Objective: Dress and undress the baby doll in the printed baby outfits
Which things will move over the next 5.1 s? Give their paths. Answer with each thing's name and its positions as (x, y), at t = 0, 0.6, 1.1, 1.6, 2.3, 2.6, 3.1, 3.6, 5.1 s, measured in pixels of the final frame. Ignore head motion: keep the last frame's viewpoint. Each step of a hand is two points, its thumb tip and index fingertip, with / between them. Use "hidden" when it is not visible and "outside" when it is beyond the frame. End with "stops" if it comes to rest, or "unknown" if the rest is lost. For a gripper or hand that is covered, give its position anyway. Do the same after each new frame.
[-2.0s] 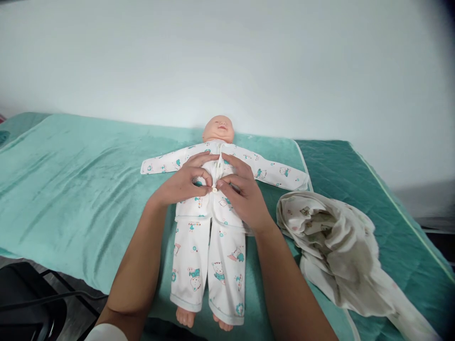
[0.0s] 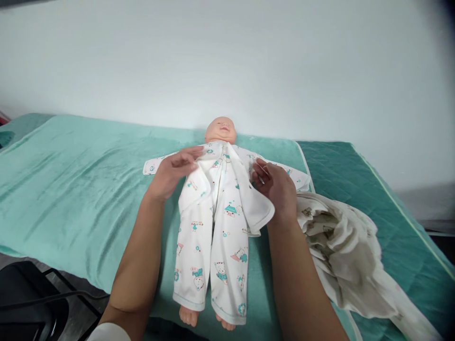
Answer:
white baby shirt with teal print: (226, 178) (235, 176) (245, 177) (252, 196) (256, 197) (257, 195) (253, 166) (181, 188) (182, 191)
left hand: (198, 166)/(194, 169) (196, 159)/(193, 162) (180, 161)/(186, 154) (189, 160)/(197, 148) (178, 159)/(185, 149) (177, 159)/(184, 150) (179, 159)/(184, 152) (171, 160)/(179, 151) (176, 164)/(181, 156)
right hand: (266, 163)/(260, 166) (245, 171)/(251, 178) (250, 169)/(254, 157) (247, 159)/(237, 147) (248, 169)/(242, 151) (251, 167)/(245, 150) (188, 162)/(186, 161) (192, 160)/(190, 154) (250, 160)/(245, 151)

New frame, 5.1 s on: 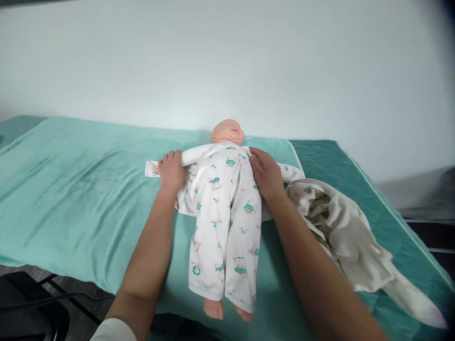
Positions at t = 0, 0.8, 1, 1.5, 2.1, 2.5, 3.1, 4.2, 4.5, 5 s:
baby doll: (225, 189) (226, 184) (219, 186) (211, 185) (209, 185) (196, 185) (206, 185) (215, 186) stops
white baby shirt with teal print: (186, 189) (266, 189) (265, 189) (258, 187) (260, 184) (250, 183) (261, 191) stops
white baby pants with teal print: (226, 223) (226, 223) (226, 223) (226, 223) (226, 223) (226, 223) (226, 223) (219, 228) (220, 233) (219, 235)
left hand: (179, 164)/(183, 156) (258, 163)/(255, 161) (253, 166)/(252, 162) (245, 163)/(246, 158) (241, 162)/(247, 159) (222, 154)/(229, 147) (242, 157)/(248, 150) (213, 168)/(207, 158) (218, 173)/(209, 171) (213, 171)/(203, 174)
right hand: (251, 158)/(245, 150) (259, 162)/(256, 153) (262, 161)/(258, 155) (263, 160)/(263, 159) (270, 157)/(266, 158) (272, 156)/(269, 157) (302, 156)/(303, 139) (225, 173)/(229, 153) (223, 177)/(227, 159) (223, 181)/(236, 179)

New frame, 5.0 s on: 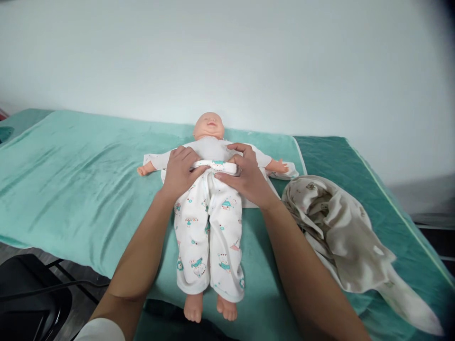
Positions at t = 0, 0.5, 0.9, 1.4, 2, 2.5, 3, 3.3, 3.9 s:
baby doll: (210, 180) (210, 180) (210, 180) (210, 180) (210, 180) (212, 161) stops
white baby pants with teal print: (210, 227) (206, 229) (205, 228) (206, 243) (204, 251) (205, 219) (208, 225) (207, 231) (203, 241)
left hand: (208, 164)/(198, 168) (199, 162)/(196, 167) (196, 165)/(194, 169) (192, 207)/(188, 207) (188, 202)/(184, 192) (194, 177)/(189, 164) (199, 204)/(191, 198) (197, 205)/(190, 199) (198, 250)/(190, 225)
right hand: (216, 174)/(230, 173) (236, 193)/(241, 200) (224, 196)/(234, 196) (226, 195)/(236, 193) (222, 222)/(233, 222) (221, 191)/(230, 190) (223, 190)/(232, 190) (223, 216)/(231, 219) (214, 227)/(226, 214)

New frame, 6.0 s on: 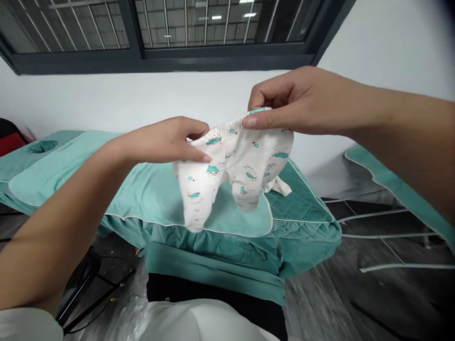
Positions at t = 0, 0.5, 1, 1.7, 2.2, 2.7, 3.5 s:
baby doll: (204, 150) (204, 150) (204, 150) (204, 150) (204, 154) (180, 140) (146, 145)
white baby pants with teal print: (229, 166) (229, 172) (217, 140) (179, 174) (170, 169) stops
left hand: (196, 132)/(186, 131) (203, 131)/(183, 135) (222, 166)/(216, 153) (182, 155)/(176, 154) (201, 148)/(201, 152) (174, 136)/(179, 143) (139, 147)/(137, 150)

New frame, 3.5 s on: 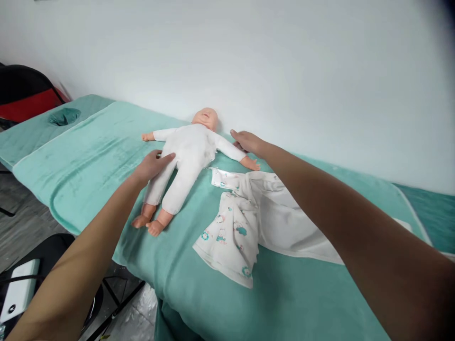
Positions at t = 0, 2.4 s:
white baby shirt with teal print: (288, 218) outside
white baby pants with teal print: (230, 237) outside
left hand: (175, 154)/(171, 155) outside

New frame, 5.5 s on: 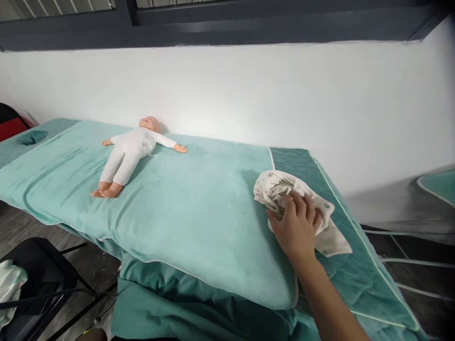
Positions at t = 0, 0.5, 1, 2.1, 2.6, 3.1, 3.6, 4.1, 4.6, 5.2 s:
cream printed baby shirt: (313, 218) (250, 197) (223, 196) (214, 190) (228, 201) (222, 192) (221, 193) (227, 199) (249, 185) (220, 193)
cream printed baby pants: (279, 192) (237, 177) (213, 174) (261, 183) (223, 184) (305, 191) (293, 210) (325, 237) stops
right hand: (271, 210)/(279, 197) (248, 187)/(252, 184) (213, 189)/(219, 174) (275, 172)/(262, 171) (215, 199)/(216, 182) (318, 177)/(314, 169) (287, 204)/(292, 196) (243, 169)/(240, 157) (276, 156)/(274, 156) unknown

